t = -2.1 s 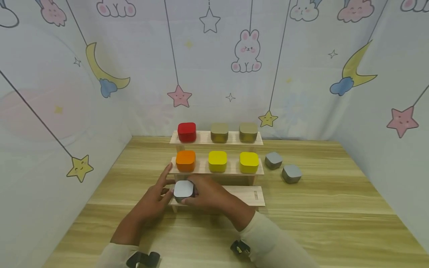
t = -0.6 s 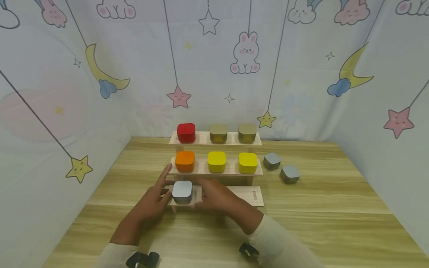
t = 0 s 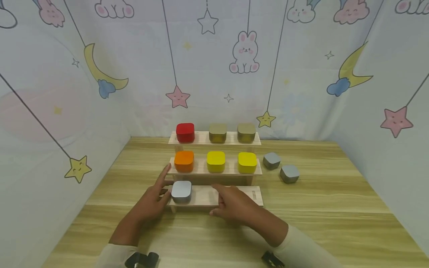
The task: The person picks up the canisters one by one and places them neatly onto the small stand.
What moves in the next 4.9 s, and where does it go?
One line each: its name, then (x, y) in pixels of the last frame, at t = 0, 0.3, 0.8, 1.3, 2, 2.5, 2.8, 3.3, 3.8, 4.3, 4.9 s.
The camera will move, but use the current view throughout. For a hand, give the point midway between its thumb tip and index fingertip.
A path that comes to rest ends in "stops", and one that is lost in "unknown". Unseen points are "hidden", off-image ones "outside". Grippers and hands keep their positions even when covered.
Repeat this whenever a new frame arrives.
right hand: (207, 198) (216, 198) (233, 200) (258, 192) (278, 170) (281, 171) (285, 170) stops

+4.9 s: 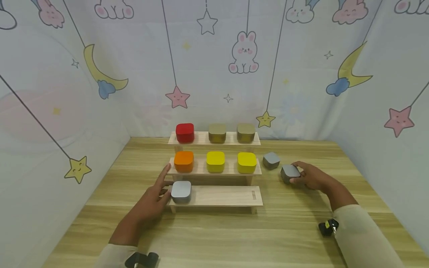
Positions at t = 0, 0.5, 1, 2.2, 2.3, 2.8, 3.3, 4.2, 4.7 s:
silver square canister: (290, 174) (288, 176) (286, 182) (265, 190) (262, 191) (244, 192) (229, 191) (216, 192) (214, 192)
right hand: (285, 171) (283, 174) (280, 180) (258, 190) (256, 191) (237, 191) (222, 190) (211, 192) (210, 192)

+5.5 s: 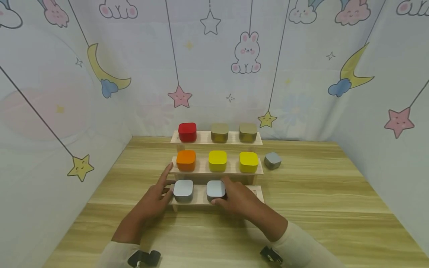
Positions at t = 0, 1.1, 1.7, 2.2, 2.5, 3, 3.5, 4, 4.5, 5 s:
right hand: (212, 191) (235, 201) (260, 192) (269, 182) (270, 171) (272, 159) (270, 157) (267, 157) (268, 159) (269, 160)

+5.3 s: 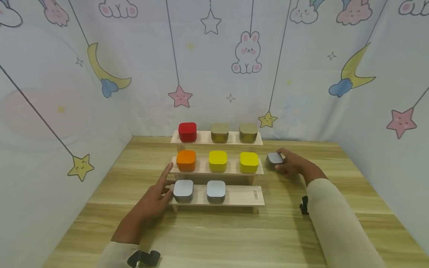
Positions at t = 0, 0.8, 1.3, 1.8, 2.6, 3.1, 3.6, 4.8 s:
silver square canister: (275, 161) (279, 161) (281, 170) (283, 180) (269, 190) (257, 191) (252, 190) (251, 192)
right hand: (271, 160) (274, 161) (277, 171) (279, 180) (263, 190) (252, 190) (248, 188) (247, 193)

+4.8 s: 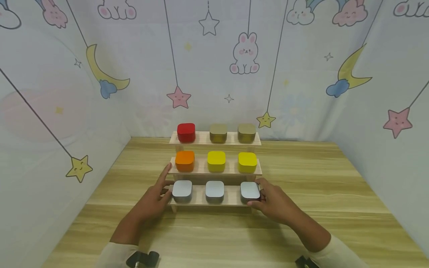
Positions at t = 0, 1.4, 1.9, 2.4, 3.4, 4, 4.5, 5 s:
left hand: (170, 175) (170, 175) (167, 173) (164, 169) (159, 168) stops
right hand: (246, 193) (248, 194) (260, 193) (267, 181) (267, 167) stops

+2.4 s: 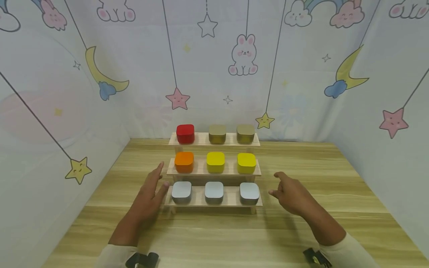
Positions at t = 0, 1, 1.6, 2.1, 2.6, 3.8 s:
right hand: (266, 182) (266, 167) (267, 165) (267, 166) stops

